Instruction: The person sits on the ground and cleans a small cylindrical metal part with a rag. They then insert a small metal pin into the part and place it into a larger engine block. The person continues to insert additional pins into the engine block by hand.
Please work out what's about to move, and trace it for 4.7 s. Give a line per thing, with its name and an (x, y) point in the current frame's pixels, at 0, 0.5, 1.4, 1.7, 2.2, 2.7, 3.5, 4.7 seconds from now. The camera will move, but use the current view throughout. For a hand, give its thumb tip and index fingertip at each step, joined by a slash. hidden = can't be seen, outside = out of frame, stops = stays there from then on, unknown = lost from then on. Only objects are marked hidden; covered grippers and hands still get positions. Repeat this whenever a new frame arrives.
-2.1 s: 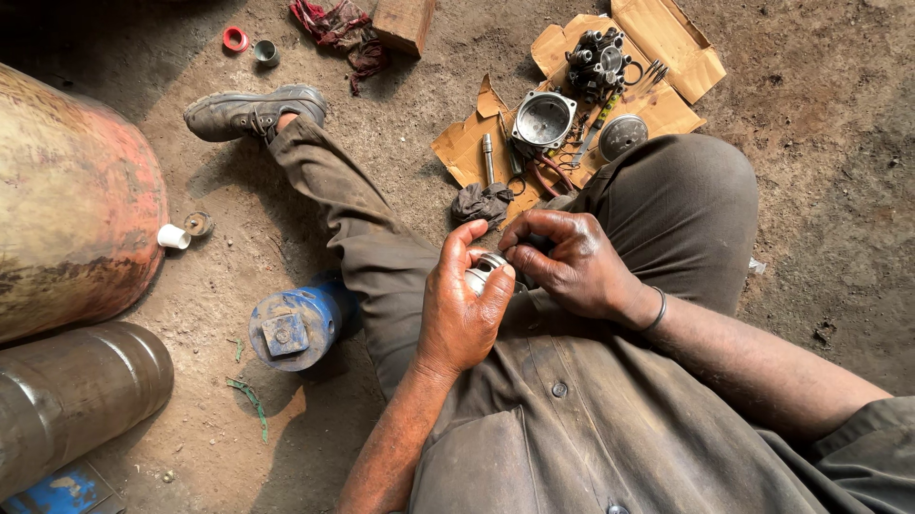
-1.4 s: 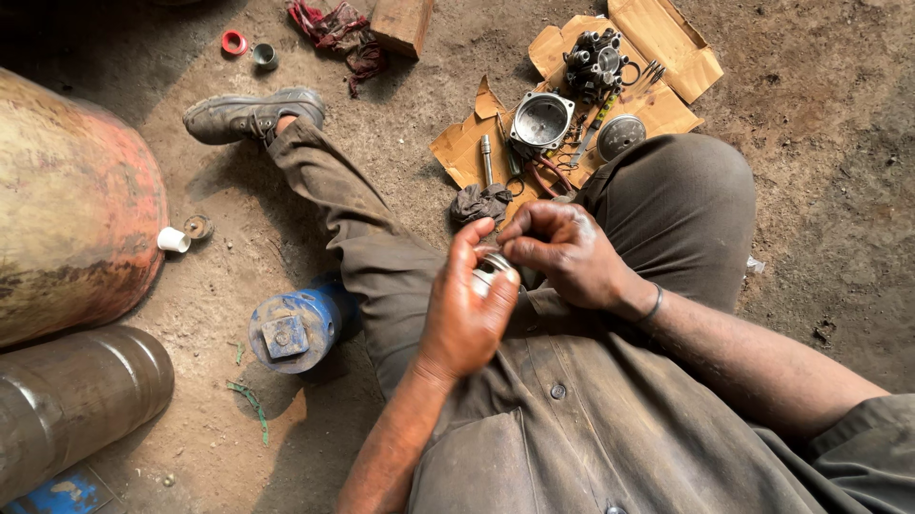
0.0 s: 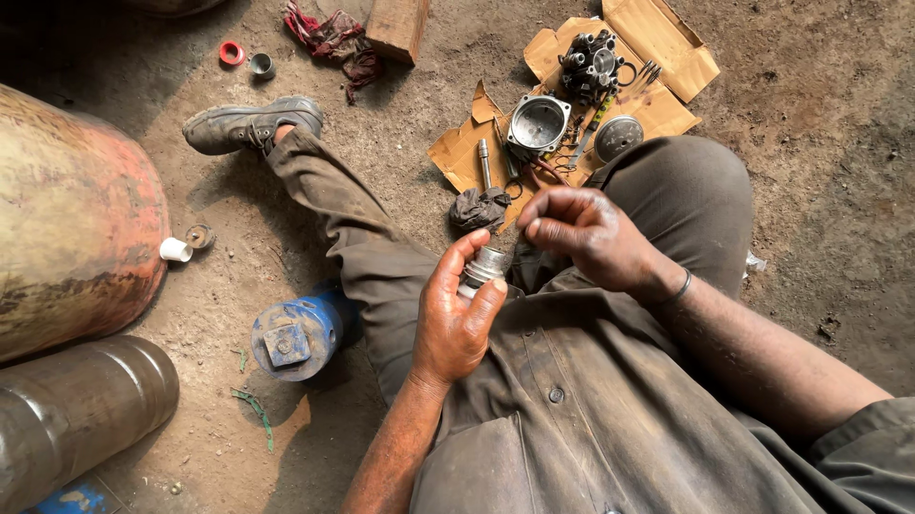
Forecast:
silver grooved cylindrical metal part: (482, 271) (490, 290) (497, 273) (481, 273) (480, 282) (487, 282) (473, 267) (499, 294)
small dark piece of sandpaper: (518, 237) (493, 267) (524, 220) (533, 205) (530, 211) (495, 259) (531, 222) (511, 262)
left hand: (502, 285)/(489, 238) (514, 294)/(481, 226) (507, 293)/(477, 224) (503, 281)/(482, 235) (485, 280)/(484, 244) (492, 280)/(491, 236) (493, 268)/(476, 230) (486, 261)/(502, 257)
right hand: (532, 231)/(523, 226) (502, 265)/(500, 264) (496, 213)/(497, 221) (540, 197)/(536, 203) (536, 211)/(530, 214) (508, 257)/(499, 259) (537, 224)/(518, 204) (529, 258)/(518, 241)

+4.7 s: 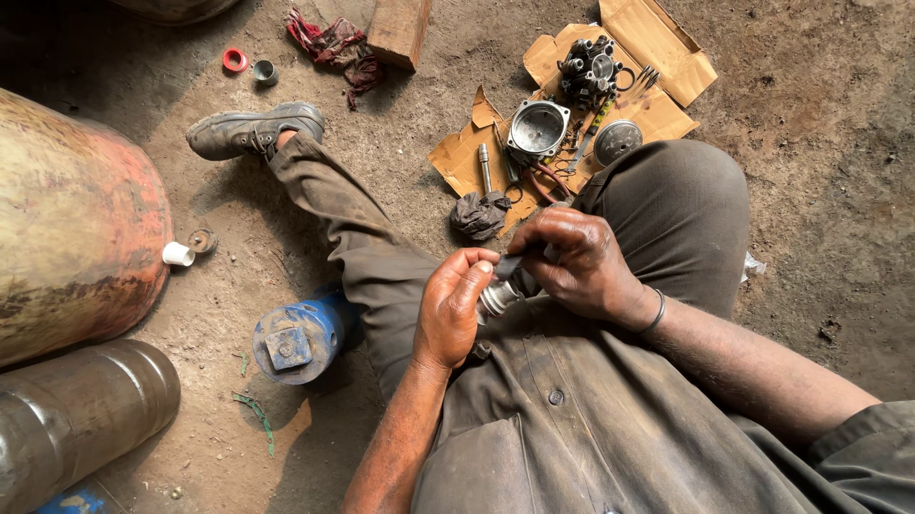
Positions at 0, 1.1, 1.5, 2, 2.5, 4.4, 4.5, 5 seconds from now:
silver grooved cylindrical metal part: (496, 298) (481, 293) (502, 294) (500, 296) (516, 292) hidden hidden hidden
small dark piece of sandpaper: (508, 266) (522, 287) (529, 290) (539, 292) (533, 296) hidden hidden hidden
left hand: (483, 266)/(499, 261) (503, 302)/(491, 270) (514, 303)/(503, 274) (524, 312)/(515, 277) (523, 310)/(519, 293) unknown
right hand: (526, 262)/(515, 245) (516, 310)/(512, 281) (524, 323)/(512, 281) (518, 319)/(515, 287) (535, 320)/(523, 300) (488, 250)/(491, 259) (486, 252)/(491, 258) unknown

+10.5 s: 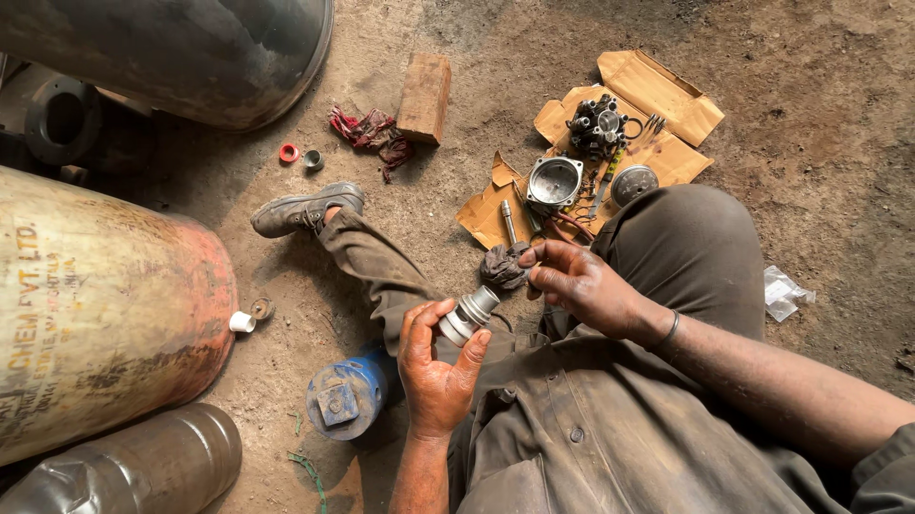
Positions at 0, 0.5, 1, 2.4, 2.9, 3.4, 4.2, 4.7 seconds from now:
silver grooved cylindrical metal part: (469, 314) (469, 312) (479, 319) (456, 314) (461, 328) (459, 326) (479, 323) (490, 305)
small dark piece of sandpaper: (528, 271) (526, 275) (511, 302) (518, 294) (517, 293) (511, 314) (517, 326) hidden
left hand: (488, 332)/(452, 303) (485, 333)/(456, 303) (484, 339)/(469, 307) (423, 315)/(453, 290) (441, 326)/(466, 303) (450, 313)/(454, 303) (443, 299)/(470, 304) (479, 326)/(468, 291)
right hand: (531, 275)/(521, 270) (533, 284)/(518, 272) (520, 308)/(515, 298) (521, 298)/(514, 287) (521, 299)/(509, 279) (519, 313)/(504, 312) (498, 344)/(490, 298) (510, 279)/(513, 320)

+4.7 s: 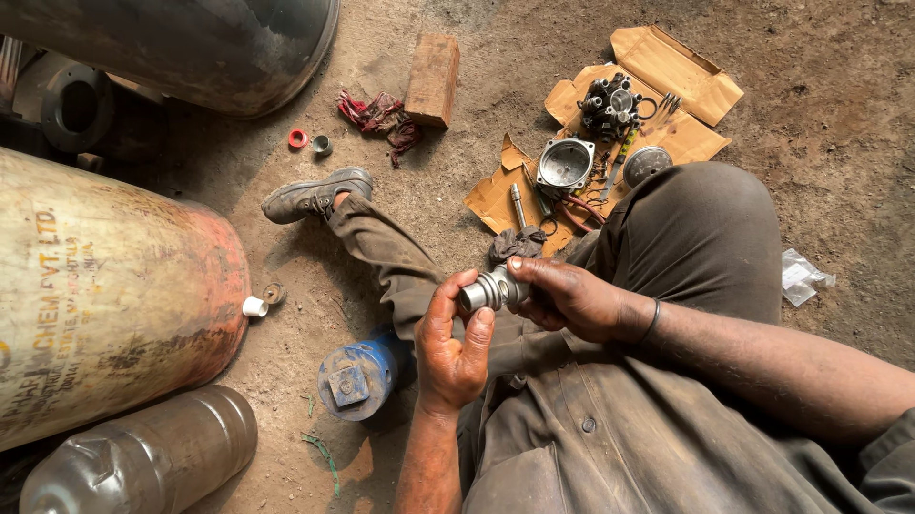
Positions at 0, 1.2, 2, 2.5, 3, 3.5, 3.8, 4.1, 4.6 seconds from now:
silver grooved cylindrical metal part: (495, 290) (490, 308) (487, 296) (488, 309) (492, 313) (492, 280) (490, 285) (480, 301) (468, 309)
small dark piece of sandpaper: hidden hidden hidden (536, 305) (538, 311) (532, 312) (528, 312) (525, 312) (526, 289)
left hand: (484, 311)/(472, 276) (455, 294)/(469, 305) (472, 308)/(473, 280) (432, 290)/(470, 297) (457, 298)/(471, 301) (457, 297)/(472, 266) (471, 298)/(476, 261) (454, 298)/(474, 271) (466, 297)/(475, 284)
right hand: (515, 264)/(519, 305) (524, 304)/(501, 286) (514, 290)/(515, 309) (510, 332)/(508, 296) (516, 343)/(512, 296) (514, 299)/(509, 284) (512, 299)/(500, 305) (504, 332)/(498, 316) (522, 298)/(523, 291)

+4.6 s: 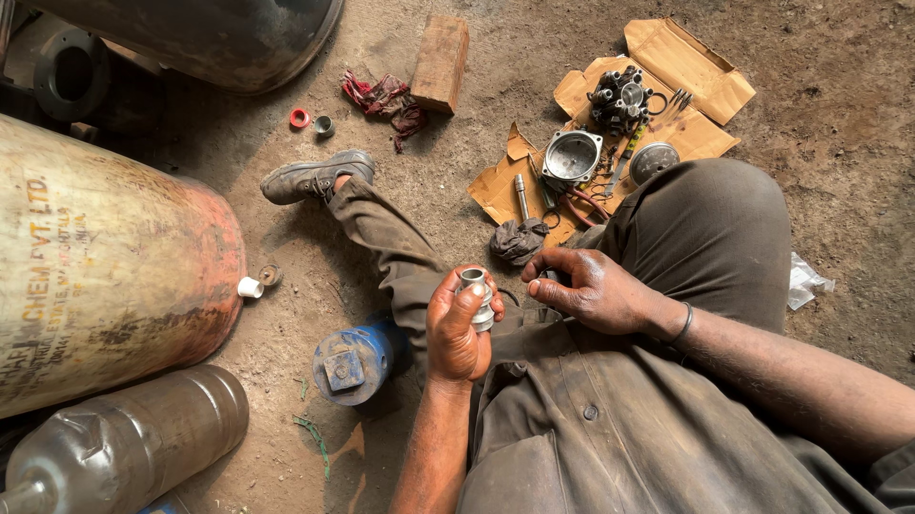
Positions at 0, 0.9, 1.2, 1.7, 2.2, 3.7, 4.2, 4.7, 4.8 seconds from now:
silver grooved cylindrical metal part: (476, 298) (492, 291) (492, 288) (495, 289) (513, 306) (507, 321) (503, 320) (507, 316) (510, 314)
small dark piece of sandpaper: (535, 281) (543, 265) (546, 271) (555, 274) (547, 261) (525, 307) (522, 310) hidden hidden
left hand: (474, 286)/(484, 274) (508, 300)/(495, 269) (507, 297)/(497, 270) (510, 298)/(500, 272) (504, 290)/(511, 276) (501, 286)/(512, 289) (494, 288)/(505, 284) (486, 291)/(491, 280) (493, 294)/(497, 286)
right hand: (531, 289)/(531, 283) (551, 268)/(528, 257) (558, 260)/(531, 265) (558, 272)/(546, 269) (557, 262)/(551, 261) (522, 326)/(524, 307) (522, 336)/(521, 305) (518, 303)/(526, 304) (520, 302)/(525, 306)

